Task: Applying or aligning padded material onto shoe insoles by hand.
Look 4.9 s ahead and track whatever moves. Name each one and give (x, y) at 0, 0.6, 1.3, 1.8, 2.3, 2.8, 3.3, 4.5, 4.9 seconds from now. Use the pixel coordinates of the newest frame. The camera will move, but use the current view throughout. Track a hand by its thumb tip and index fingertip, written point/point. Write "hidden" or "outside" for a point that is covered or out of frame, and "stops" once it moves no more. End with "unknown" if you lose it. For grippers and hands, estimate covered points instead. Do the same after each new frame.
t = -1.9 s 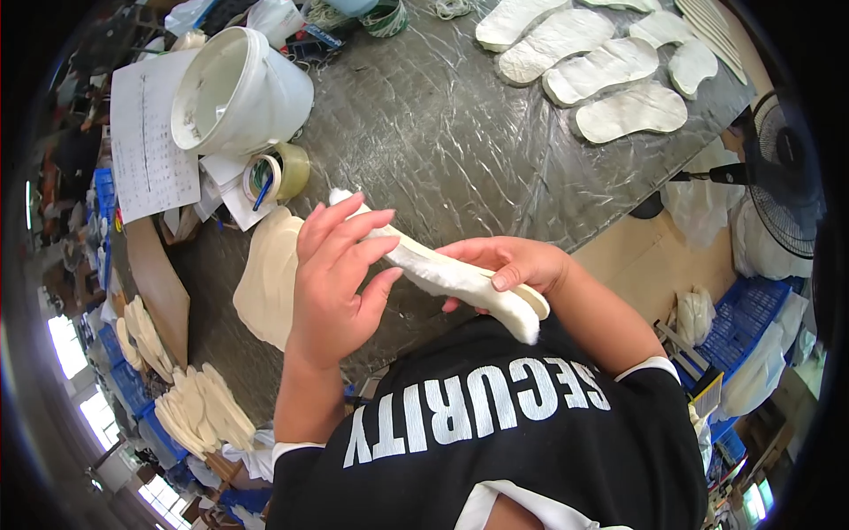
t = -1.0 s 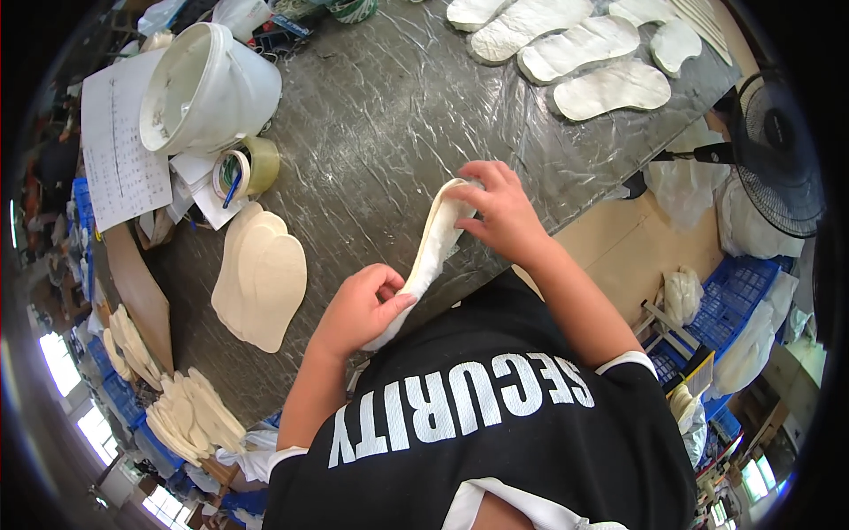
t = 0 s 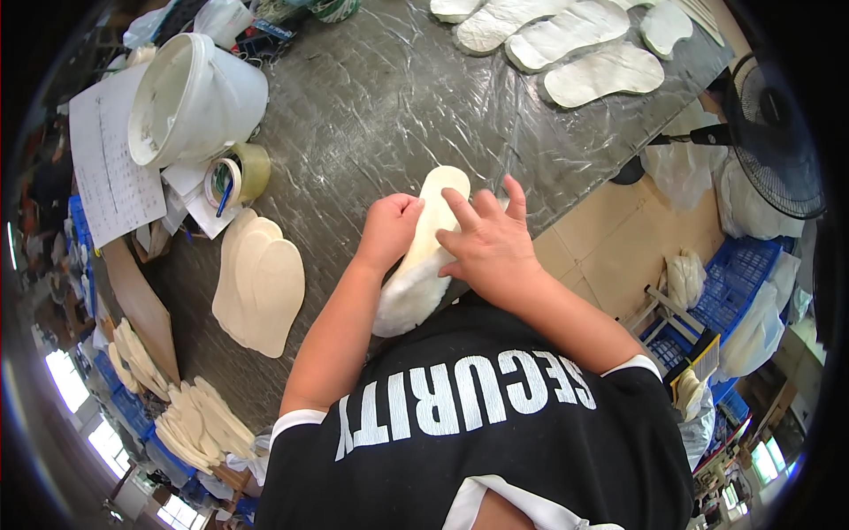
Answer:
cream insole with white fleece padding: (423, 252) (423, 249) (387, 240) (369, 246) (370, 226) (425, 264) stops
left hand: (418, 201)/(421, 212) (403, 286)/(405, 269) (325, 220)/(337, 189) (284, 222)/(298, 242) (281, 228)/(302, 213) (313, 286)/(338, 258) (349, 324)/(347, 273) (355, 264)/(360, 240) (356, 261)/(361, 242)
right hand: (450, 276)/(442, 238) (465, 252)/(462, 235) (374, 120)/(382, 112) (413, 273)/(451, 226) (411, 249)/(382, 198) (478, 264)/(434, 237) (479, 294)/(437, 258) (451, 281)/(443, 254) (458, 288)/(438, 260)

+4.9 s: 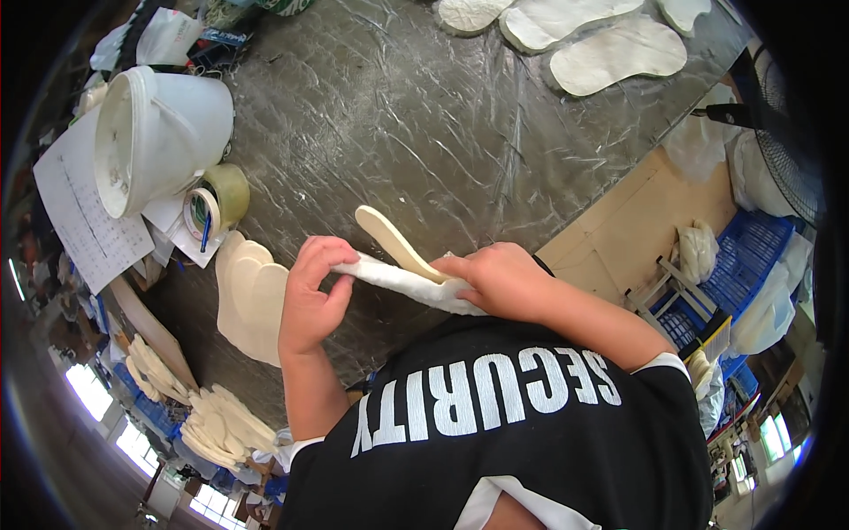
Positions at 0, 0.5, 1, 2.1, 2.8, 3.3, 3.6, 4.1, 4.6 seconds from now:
cream insole with white fleece padding: (422, 278) (427, 285) (437, 298) (431, 298) (411, 248) (414, 255) (405, 254) (408, 226) (403, 255)
left hand: (349, 283)/(351, 265) (412, 302)/(406, 286) (410, 302)/(412, 300) (395, 330)/(398, 323) (391, 274)/(408, 277) (376, 269)/(399, 264) (382, 279)/(405, 270) (345, 258)/(350, 236) (343, 231)/(330, 224)
right hand: (460, 298)/(437, 268) (467, 303)/(438, 270) (471, 317)/(448, 283) (506, 287)/(502, 279) (452, 233)/(453, 165) (423, 265)/(447, 176) (409, 274)/(438, 169) (419, 284)/(440, 183) (426, 314)/(412, 224)

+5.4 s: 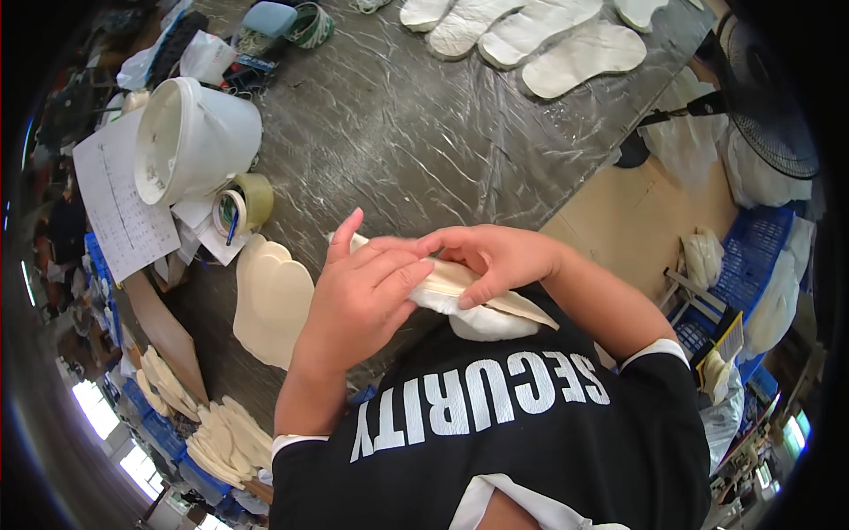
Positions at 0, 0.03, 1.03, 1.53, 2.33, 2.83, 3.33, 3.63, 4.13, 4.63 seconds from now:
cream insole with white fleece padding: (444, 288) (448, 289) (438, 260) (440, 260) (441, 262) (436, 260) (439, 259) (439, 257) (444, 256) (447, 252)
left hand: (406, 295)/(426, 265) (403, 297)/(424, 271) (421, 281)/(418, 254) (428, 281)/(427, 254) (427, 284)/(429, 255) (419, 277)/(425, 248) (427, 280)/(430, 255) (432, 272)/(429, 256) (432, 276)/(434, 256) (437, 266)/(434, 261)
right hand: (460, 308)/(411, 252) (463, 309)/(413, 257) (454, 281)/(465, 264) (461, 274)/(463, 265) (455, 277)/(463, 266) (447, 279)/(457, 268) (449, 265)/(460, 256) (454, 263)/(460, 249) (462, 258)/(471, 246) (463, 253)/(468, 242)

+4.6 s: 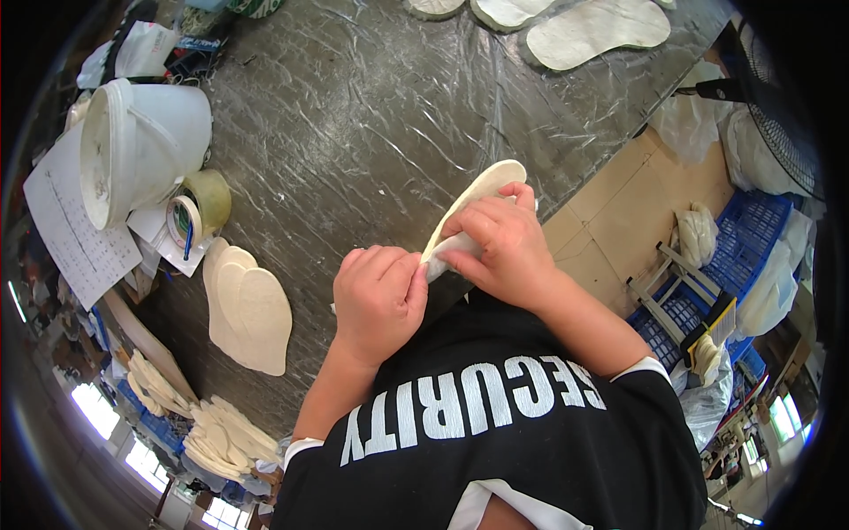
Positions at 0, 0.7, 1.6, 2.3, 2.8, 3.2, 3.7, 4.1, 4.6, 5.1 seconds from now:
cream insole with white fleece padding: (432, 252) (441, 247) (445, 241) (449, 241) (452, 236) (456, 235) (456, 250) stops
left hand: (420, 269)/(417, 263) (431, 264)/(428, 248) (442, 251)/(436, 245) (437, 255)/(436, 252) (452, 247)/(445, 240) (447, 228)/(443, 230) (445, 252)/(443, 252) (441, 251)/(435, 253) (446, 260)/(444, 259) (452, 265)/(447, 254)
right hand: (451, 251)/(457, 240) (466, 246)/(472, 230) (462, 231)/(472, 225) (472, 220)/(486, 212) (472, 213)/(483, 205) (471, 213)/(479, 194) (497, 260)/(511, 245) (492, 278)/(501, 263) (490, 230)/(501, 218) (490, 230)/(500, 219)

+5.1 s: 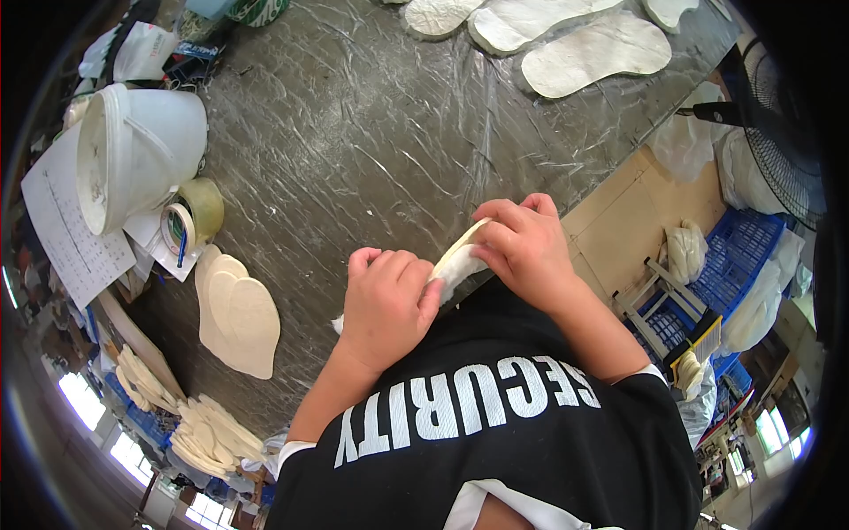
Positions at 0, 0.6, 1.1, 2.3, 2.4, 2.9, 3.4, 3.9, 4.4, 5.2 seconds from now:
cream insole with white fleece padding: (438, 273) (437, 277) (445, 277) (448, 276) (447, 276) (452, 324) (447, 356) (429, 362) (401, 358) (420, 324)
left hand: (434, 285)/(430, 275) (449, 280)/(449, 267) (438, 283)/(439, 278) (451, 274)/(451, 267) (438, 278)/(441, 270) (430, 327)/(427, 314) (424, 365)/(417, 349) (414, 369)/(403, 345) (368, 362)/(356, 353) (377, 378)/(383, 389)
right hand: (473, 252)/(484, 242) (476, 258)/(483, 249) (488, 273)/(499, 232) (481, 274)/(498, 248) (482, 279)/(505, 242) (479, 327)/(487, 313) (481, 353)/(490, 350) (441, 375)/(439, 353) (419, 355)/(390, 331) (429, 328)/(408, 308)

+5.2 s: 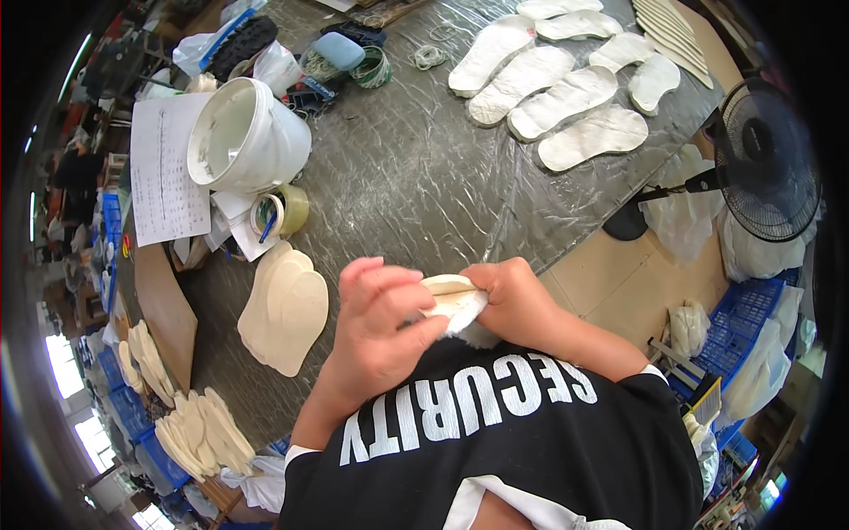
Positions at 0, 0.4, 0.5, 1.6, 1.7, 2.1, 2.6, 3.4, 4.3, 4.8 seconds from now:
cream insole with white fleece padding: (458, 303) (453, 318) (454, 324) (466, 286) (461, 291) (461, 340) (446, 328) (450, 332) (443, 299) (449, 314)
left hand: (426, 323)/(434, 318) (421, 377)/(384, 269) (442, 352)/(417, 297) (406, 316)/(412, 303) (404, 314)/(412, 303) (405, 311)/(412, 306) (417, 316)/(422, 313) (442, 351)/(445, 295) (441, 306)/(436, 292) (437, 327)/(440, 319)
right hand: (463, 308)/(451, 289) (470, 318)/(448, 304) (476, 319)/(450, 306) (480, 288)/(474, 275) (480, 297)/(475, 285) (480, 361)/(475, 349) (435, 316)/(417, 304) (466, 337)/(466, 328) (470, 318)/(447, 298) (477, 333)/(455, 307)

